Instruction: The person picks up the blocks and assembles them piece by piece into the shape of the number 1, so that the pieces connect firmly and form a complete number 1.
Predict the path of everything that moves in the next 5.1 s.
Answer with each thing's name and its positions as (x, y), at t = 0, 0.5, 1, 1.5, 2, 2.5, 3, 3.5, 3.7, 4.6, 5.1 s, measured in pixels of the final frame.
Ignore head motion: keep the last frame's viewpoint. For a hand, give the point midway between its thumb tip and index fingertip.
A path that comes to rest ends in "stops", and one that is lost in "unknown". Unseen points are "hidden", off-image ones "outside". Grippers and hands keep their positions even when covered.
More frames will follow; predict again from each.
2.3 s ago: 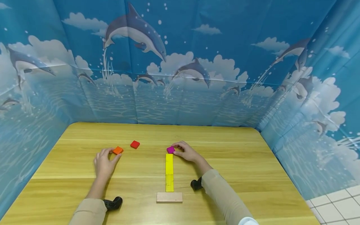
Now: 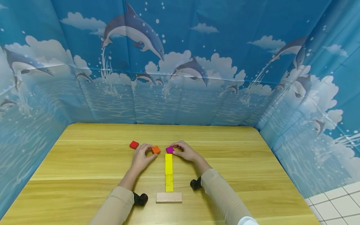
orange square block: (156, 150) (160, 151) stops
left hand: (161, 151) (166, 152) (168, 152) (168, 152) (168, 152) (169, 152) (169, 152) (169, 152) (169, 152) (162, 149) (148, 143)

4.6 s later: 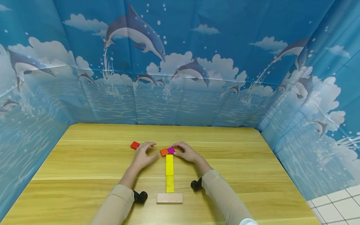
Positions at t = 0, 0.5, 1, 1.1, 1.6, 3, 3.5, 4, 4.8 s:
red square block: (135, 145) (135, 145) (135, 145) (135, 145) (135, 145) (135, 144) (141, 144) (151, 150) (157, 154)
left hand: (163, 149) (149, 144) (142, 145) (142, 145) (141, 146) (141, 145) (146, 145) (156, 151) (163, 157)

